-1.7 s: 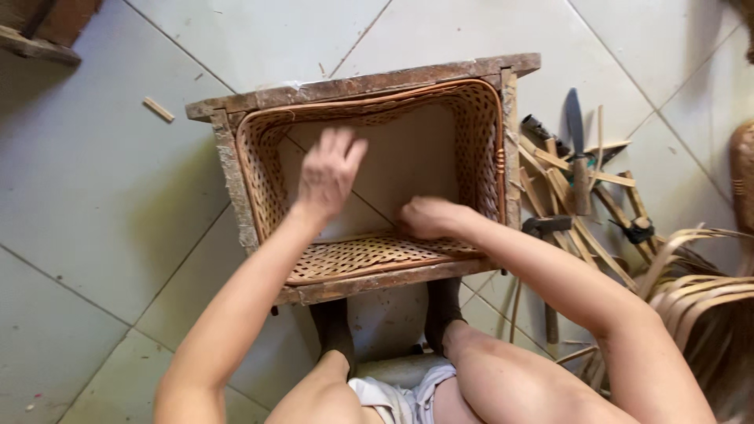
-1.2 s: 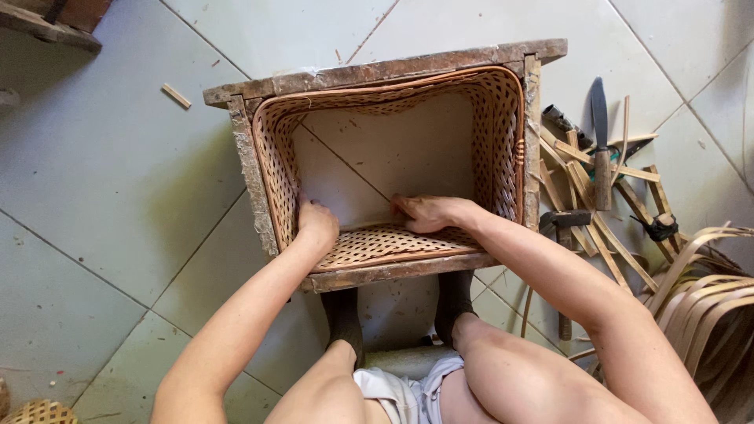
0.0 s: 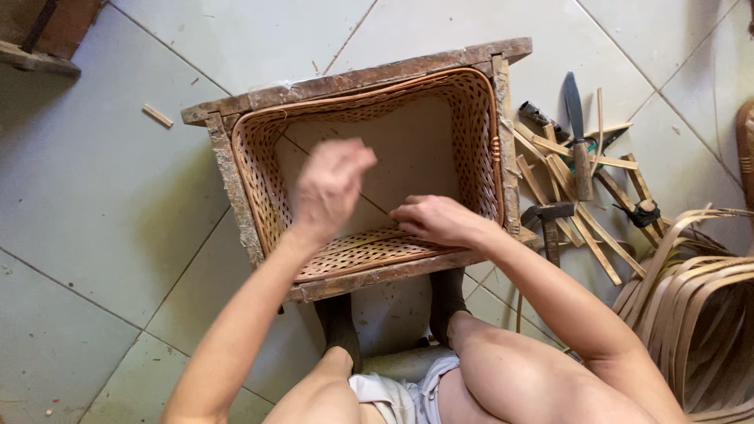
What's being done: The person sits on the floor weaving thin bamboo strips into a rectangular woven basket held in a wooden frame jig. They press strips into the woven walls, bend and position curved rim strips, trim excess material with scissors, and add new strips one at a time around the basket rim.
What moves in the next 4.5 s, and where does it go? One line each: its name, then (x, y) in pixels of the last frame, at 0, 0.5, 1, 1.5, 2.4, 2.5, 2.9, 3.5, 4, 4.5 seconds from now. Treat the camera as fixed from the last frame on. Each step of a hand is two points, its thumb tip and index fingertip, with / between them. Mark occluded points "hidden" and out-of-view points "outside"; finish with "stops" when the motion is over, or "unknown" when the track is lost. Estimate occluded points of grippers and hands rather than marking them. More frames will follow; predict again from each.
green-handled scissors: (596, 143) (596, 143) (596, 143) (606, 144) (608, 140) (609, 140) (621, 139) (500, 235) (452, 234) (482, 100)
left hand: (358, 165)/(372, 159) (322, 132)/(356, 100) (332, 141)/(356, 98) (333, 136)/(364, 100) (332, 128)/(374, 95) (333, 130)/(373, 94) (337, 132)/(370, 95) (495, 241)/(504, 190) (434, 213)/(445, 197) (370, 143)/(379, 97)
right hand: (402, 226)/(396, 218) (542, 143)/(534, 131) (614, 157)/(612, 153) (583, 142)/(601, 147) (582, 143)/(609, 149) (582, 141)/(609, 148) (610, 140)/(630, 142) (509, 241)/(507, 230) (463, 253)/(444, 227) (480, 115)/(499, 78)

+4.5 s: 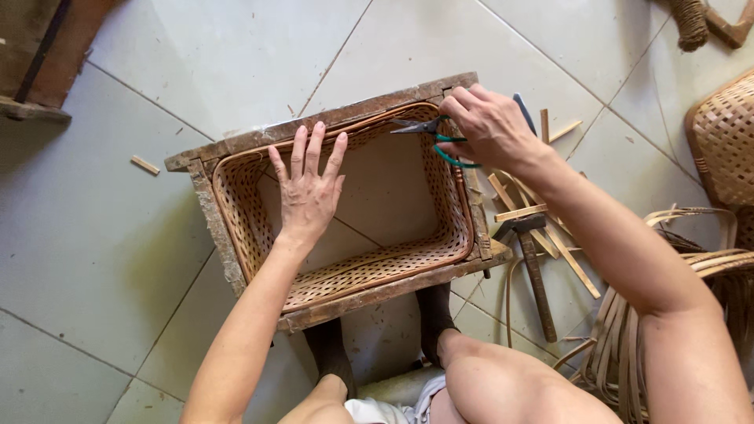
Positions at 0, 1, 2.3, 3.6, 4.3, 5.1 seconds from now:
green-handled scissors: (437, 132) (412, 121) (385, 128) (354, 132) (345, 134) (340, 134)
left hand: (343, 178)/(344, 136) (318, 174)/(333, 142) (307, 168)/(317, 138) (276, 177)/(291, 147) (264, 172)/(277, 145) (264, 171)/(279, 152)
right hand: (438, 145)/(450, 112) (407, 131)/(413, 99) (385, 140)/(386, 110) (361, 136)/(363, 110) (361, 144)/(356, 114) (362, 147)/(353, 110)

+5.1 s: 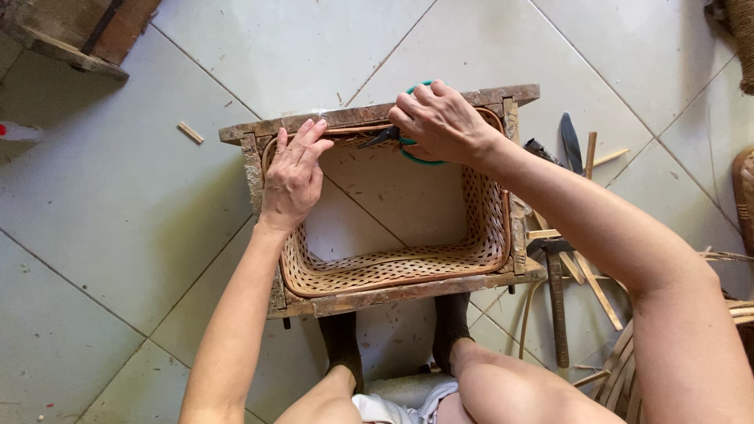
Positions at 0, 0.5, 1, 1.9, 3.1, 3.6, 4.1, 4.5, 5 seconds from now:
green-handled scissors: (399, 134) (387, 135) (421, 134) (523, 265) (511, 276) stops
wooden-handled knife: (573, 146) (573, 146) (573, 146) (573, 146) (598, 196) (564, 324) (546, 326) (556, 328) (592, 327)
left hand: (311, 160)/(330, 143) (312, 160)/(326, 142) (321, 159)/(325, 133) (394, 295)/(398, 284) (445, 285)/(443, 275) (448, 285)/(445, 277) stops
right hand: (408, 149)/(407, 112) (390, 143)/(393, 113) (415, 143)/(439, 116) (523, 277)/(534, 261) (588, 197)/(602, 164) (540, 286)/(537, 293) (527, 288)/(522, 288) (529, 282)/(517, 287) (516, 299)/(503, 257)

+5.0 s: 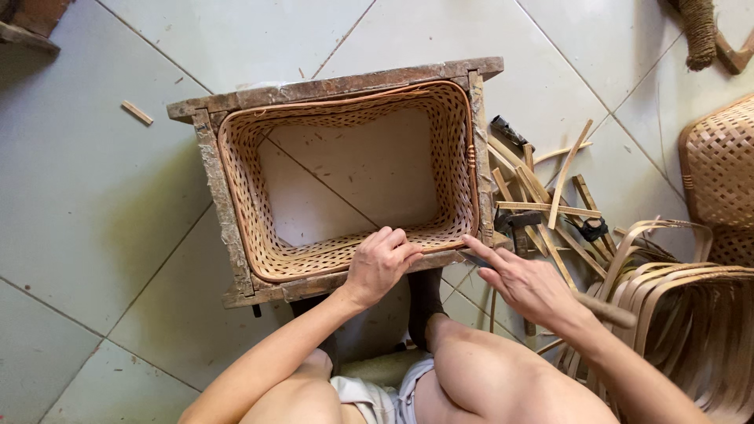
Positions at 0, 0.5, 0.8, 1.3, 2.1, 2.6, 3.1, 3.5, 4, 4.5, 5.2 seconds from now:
wooden-handled knife: (554, 291) (542, 273) (559, 268) (331, 152) (210, 173) (240, 168) (249, 152) (214, 170) (253, 87) (228, 98) (561, 197)
left hand: (420, 257)/(414, 251) (418, 252)/(413, 247) (411, 246)/(413, 239) (270, 235)/(224, 207) (270, 237)/(245, 225) (267, 237)/(232, 214) (264, 237)/(222, 208) (266, 236)/(245, 228) (261, 234)/(221, 211) (260, 237)/(223, 211) (344, 290)/(344, 256)
right hand: (484, 270)/(471, 231) (476, 263)/(459, 225) (485, 257)/(466, 217) (301, 212)/(273, 207) (250, 207)/(255, 200) (250, 213)/(249, 206) (257, 201)/(248, 201) (246, 211)/(246, 206) (253, 142)/(241, 146) (247, 150)/(245, 146) (564, 152)/(558, 154)

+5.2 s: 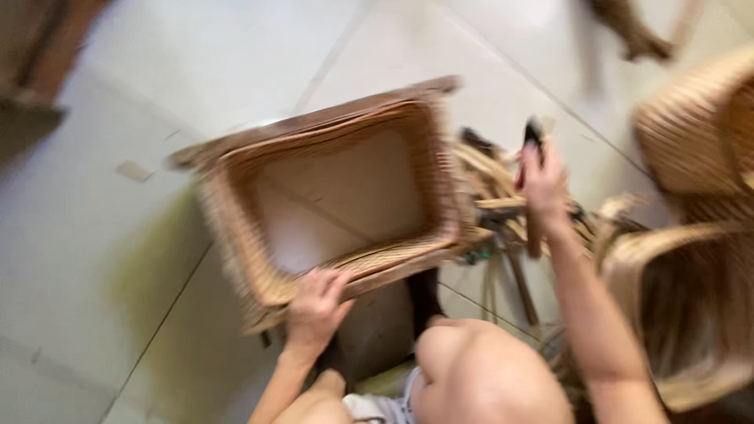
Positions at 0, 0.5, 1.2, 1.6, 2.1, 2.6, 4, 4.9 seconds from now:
wooden-handled knife: (534, 186) (473, 278) stops
bent bamboo rim hoop: hidden hidden (706, 339) (418, 166) (364, 170) (352, 171) (341, 183) (345, 193)
left hand: (351, 304)/(347, 271) (324, 311)/(324, 286) (352, 304)/(346, 276) (305, 282)/(302, 263) (298, 285)/(294, 278) (310, 294)/(287, 276) (309, 307)/(289, 291) (315, 302)/(289, 293)
right hand: (526, 146)/(522, 149) (547, 290)/(551, 284) (652, 313)/(659, 300) (395, 269)/(363, 258) (361, 278)/(332, 267) (340, 274)/(324, 269) (446, 182)/(463, 160) (457, 253)/(447, 235)

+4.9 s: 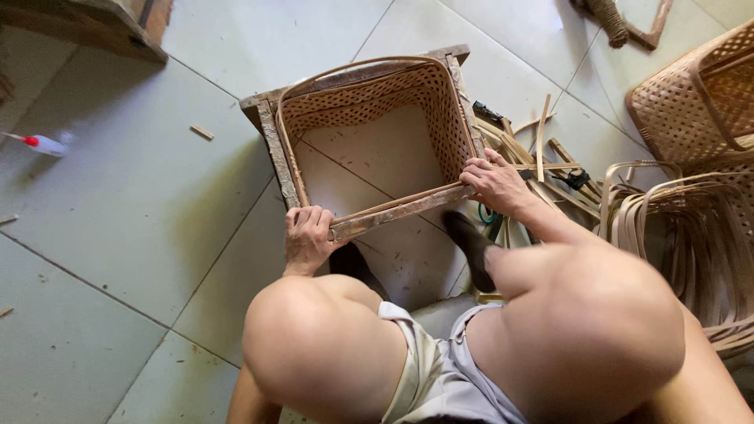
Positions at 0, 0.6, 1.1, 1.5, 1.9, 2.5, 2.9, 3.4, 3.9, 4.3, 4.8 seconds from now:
bent bamboo rim hoop: (377, 139) (373, 145) (372, 144) (374, 152) (379, 155) (382, 154) (380, 152) (372, 154) (369, 163) (366, 164) (372, 159)
left hand: (352, 231)/(330, 220) (352, 241)/(330, 226) (352, 243)/(331, 228) (282, 149)/(267, 148) (287, 153)/(265, 153) (289, 156)/(264, 155) (306, 172)/(261, 138) (352, 124)/(361, 90) (374, 129)/(366, 131) (370, 137)/(363, 136) (370, 130)/(364, 126)
right hand: (473, 199)/(464, 181) (481, 184)/(479, 172) (350, 86)/(347, 84) (359, 102)/(355, 99) (368, 120)/(366, 118) (366, 125)/(365, 122) (366, 122)/(362, 120) (375, 126)/(362, 115) (474, 136)/(472, 126) (467, 134)/(466, 128) (489, 143)/(493, 138)

